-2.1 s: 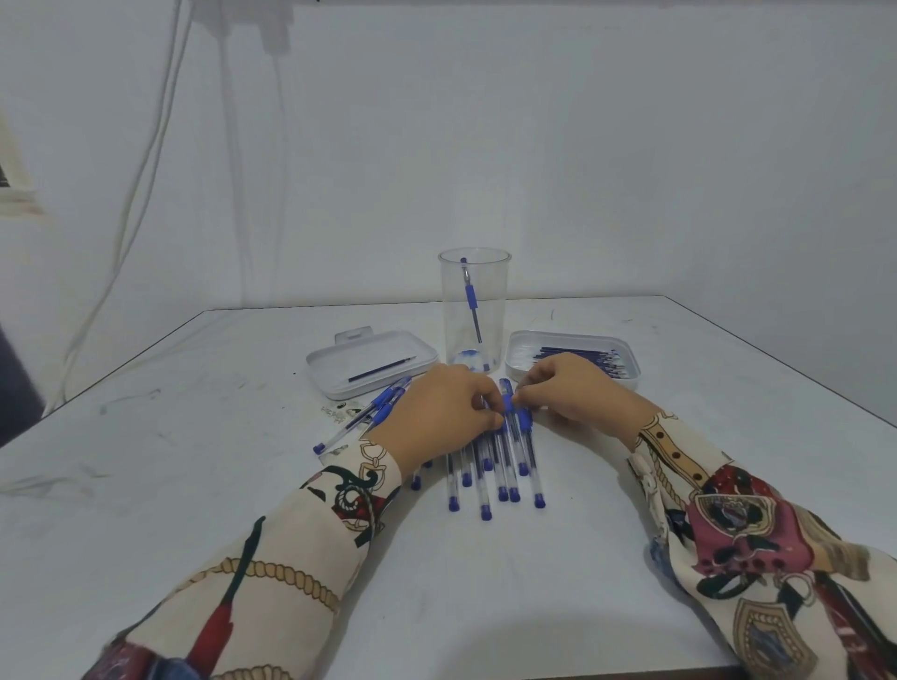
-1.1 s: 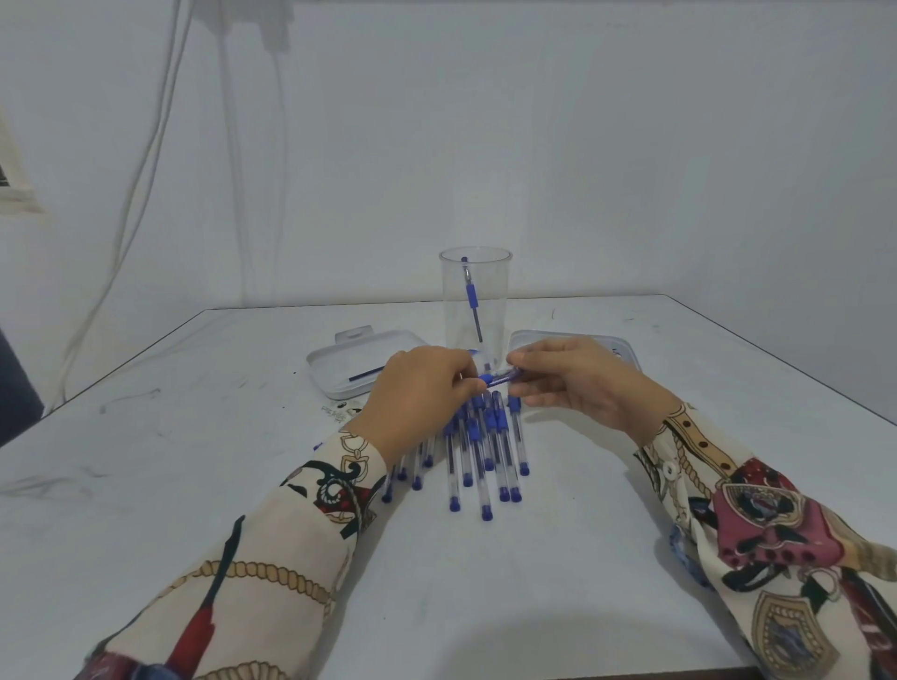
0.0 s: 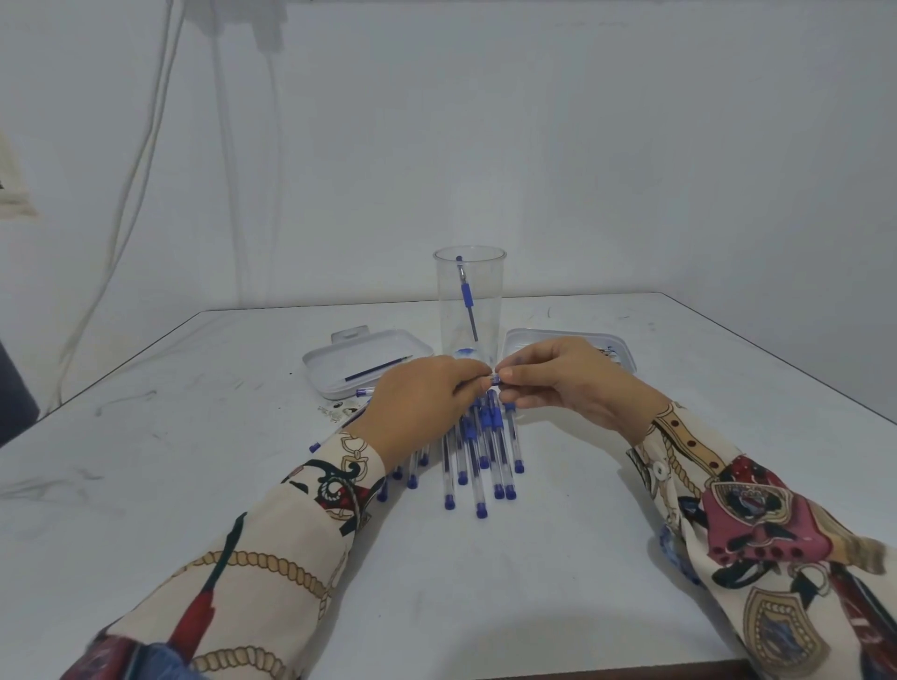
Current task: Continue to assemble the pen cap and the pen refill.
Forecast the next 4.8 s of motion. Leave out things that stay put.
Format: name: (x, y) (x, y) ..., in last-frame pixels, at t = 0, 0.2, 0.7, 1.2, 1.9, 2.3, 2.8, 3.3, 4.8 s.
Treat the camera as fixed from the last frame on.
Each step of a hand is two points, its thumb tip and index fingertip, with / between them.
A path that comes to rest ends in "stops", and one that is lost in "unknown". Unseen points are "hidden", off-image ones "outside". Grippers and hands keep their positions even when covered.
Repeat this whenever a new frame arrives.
clear pen cap with blue clip: (498, 377) (499, 376) (499, 375) (524, 378) (540, 394) stops
small metal pen tip cone: hidden hidden hidden (478, 374) (479, 380) (489, 379) (491, 382) (491, 381) (498, 378)
left hand: (488, 371)/(493, 372) (492, 368)/(494, 369) (491, 366)/(494, 363) (485, 366)/(478, 336) (473, 372)/(468, 368) (471, 379)/(481, 368) stops
right hand: (502, 377)/(495, 374) (503, 375)/(498, 373) (504, 374)/(498, 371) (543, 374)/(543, 371) (561, 402)/(559, 398) (494, 362)/(498, 384) (485, 382)/(488, 383) (485, 379)/(491, 387) (498, 372)/(491, 370)

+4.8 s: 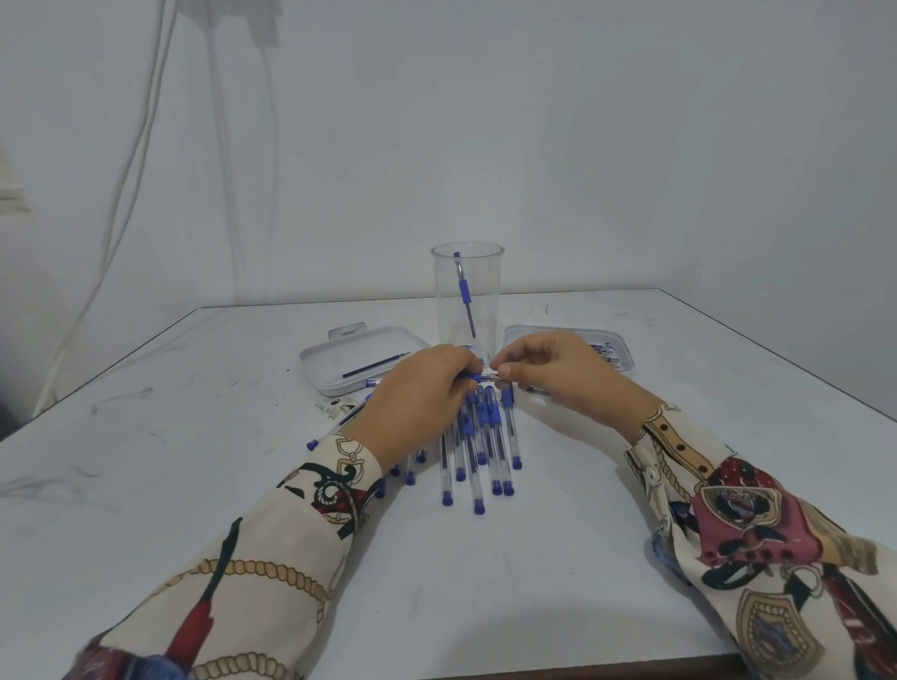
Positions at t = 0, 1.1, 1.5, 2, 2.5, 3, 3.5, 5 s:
blue grip pen: (469, 377) (465, 376) (463, 376) (464, 378) (464, 378) (466, 380) (447, 371) (375, 343)
small metal pen tip cone: (496, 374) (521, 369) (535, 398) stops
blue ink refill: hidden (488, 376) (488, 376) (488, 378) (488, 378) (485, 380) (487, 369) (382, 359)
left hand: (475, 375)/(479, 370) (466, 371)/(474, 365) (468, 373)/(475, 364) (467, 374)/(474, 368) (466, 374)/(475, 369) (471, 377)/(477, 371) (449, 367)/(460, 358) (366, 342)/(387, 344)
right hand: (496, 369)/(489, 366) (527, 371)/(516, 365) (543, 396)/(513, 363) (542, 392)/(510, 368) (542, 383)/(513, 363) (484, 379)/(470, 365) (511, 364)/(503, 365) (417, 332)/(408, 338)

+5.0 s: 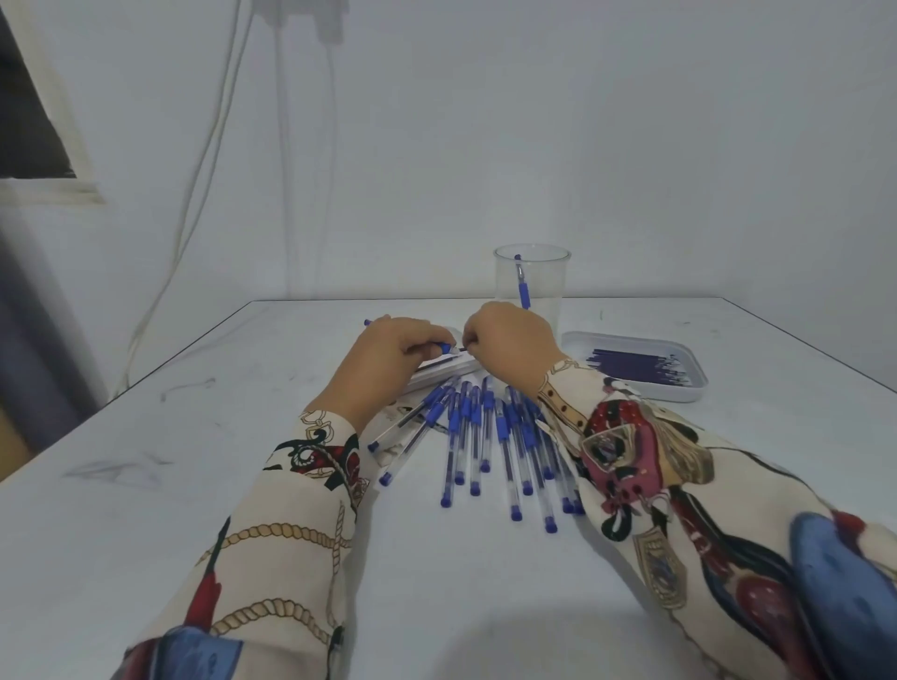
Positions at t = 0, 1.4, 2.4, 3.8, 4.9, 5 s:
blue grip pen: (437, 346) (495, 350) (498, 369) stops
blue ink refill: hidden hidden (625, 366) (570, 360) (565, 365) (562, 365)
left hand: (429, 344)/(449, 347) (493, 345)/(506, 339) (495, 363)/(508, 358) (499, 356)/(506, 348) (503, 360)/(511, 353) (502, 363)/(511, 356)
right hand: (477, 335)/(466, 341) (586, 351)/(575, 353) (627, 370)/(621, 374) (585, 350)/(576, 356) (581, 353)/(572, 359) (577, 353)/(570, 361)

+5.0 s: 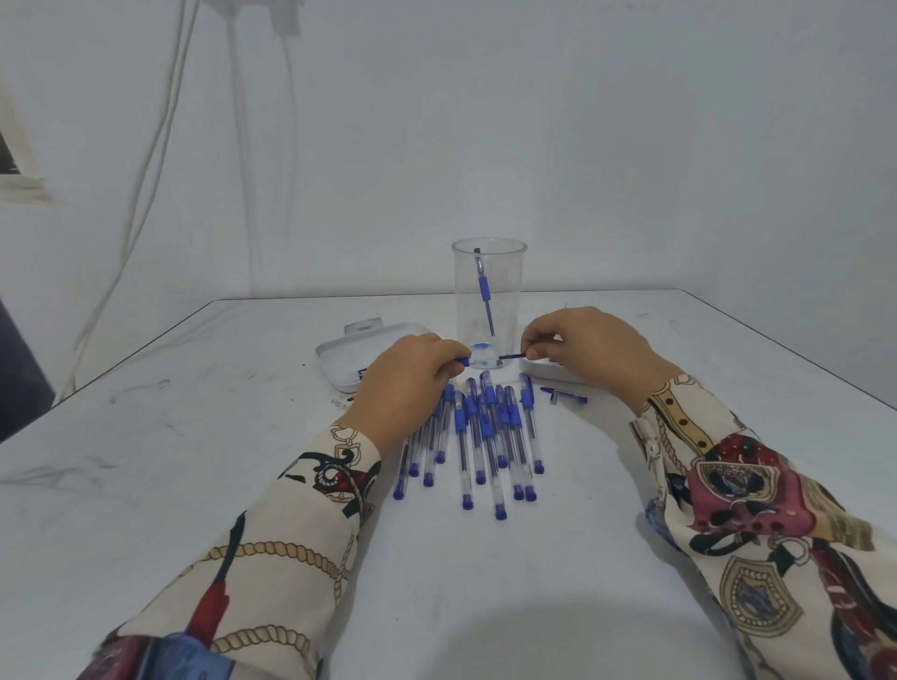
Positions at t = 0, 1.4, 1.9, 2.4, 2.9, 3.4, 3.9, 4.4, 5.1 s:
blue grip pen: (460, 360) (465, 363) (470, 365) (467, 366) (470, 363) (472, 363) stops
small metal pen tip cone: (554, 400) (554, 400) (554, 400) (552, 400) (509, 360) (494, 363) stops
blue ink refill: (517, 356) (489, 363) (489, 366) (484, 368) (488, 363) hidden hidden hidden hidden
right hand: (532, 344)/(525, 352) (500, 359)/(499, 361) (497, 353)/(490, 360) (551, 399)/(548, 393) (513, 359)/(511, 356) (503, 360)/(498, 360) (494, 346)/(493, 370) (496, 355)/(495, 362) (492, 334)/(495, 371)

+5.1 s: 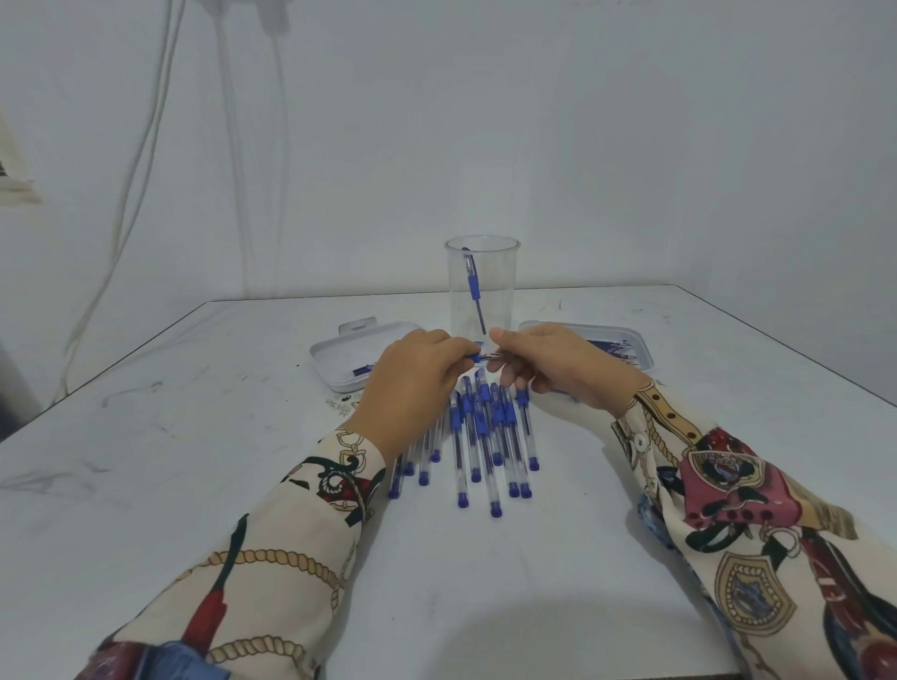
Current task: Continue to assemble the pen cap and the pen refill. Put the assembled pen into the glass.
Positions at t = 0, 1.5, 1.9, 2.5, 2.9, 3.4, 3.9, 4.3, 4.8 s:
blue grip pen: (472, 358) (477, 353) (466, 359) (470, 363) (473, 365) (475, 365) (480, 373) (484, 375) (475, 356)
clear pen cap with blue clip: (561, 392) (561, 392) (561, 392) (533, 376) (506, 360) (502, 366) (495, 370) (494, 374) (489, 356)
left hand: (468, 354)/(475, 342) (474, 346)/(486, 335) (456, 352)/(473, 335) (462, 360)/(472, 348) (466, 361)/(475, 348) (472, 363)/(478, 344) (496, 373)/(493, 361) (487, 375)/(475, 381) (488, 362)/(477, 343)
right hand: (487, 332)/(490, 369) (489, 341)/(491, 358) (518, 355)/(525, 371) (537, 379)/(535, 378) (505, 361)/(500, 356) (503, 377)/(497, 359) (497, 381)/(497, 367) (497, 390)/(496, 376) (500, 356)/(501, 347)

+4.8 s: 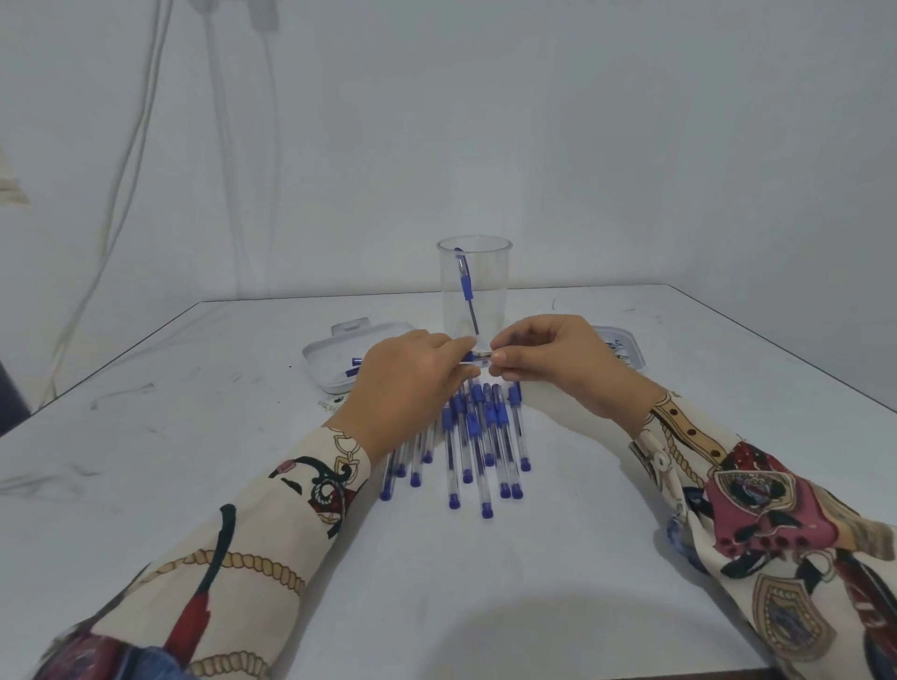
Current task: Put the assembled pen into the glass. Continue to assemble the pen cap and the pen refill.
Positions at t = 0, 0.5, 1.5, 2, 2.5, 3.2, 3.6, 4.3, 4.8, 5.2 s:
blue grip pen: (467, 358) (527, 199) (487, 302) stops
clear pen cap with blue clip: (481, 358) (582, 179) (494, 262) stops
blue grip capped pen: (519, 421) (519, 421) (519, 421) (519, 424) (533, 424) (535, 423) (552, 413) (497, 388) (470, 372) (478, 379)
left hand: (479, 364)/(469, 345) (454, 300)/(415, 259) (470, 312)/(437, 287) (447, 368)/(439, 330) (451, 374)/(447, 334) (453, 374)/(448, 335) (455, 370)/(453, 337) (480, 359)/(488, 356) (471, 365)/(470, 358) (482, 374)/(473, 374)
right hand: (492, 358)/(492, 349) (591, 179)/(601, 165) (522, 235)/(515, 249) (520, 382)/(498, 381) (541, 386)/(526, 388) (552, 384)/(535, 390) (561, 377)/(550, 381) (530, 360)/(512, 360) (491, 382)/(485, 370) (491, 386)/(482, 372)

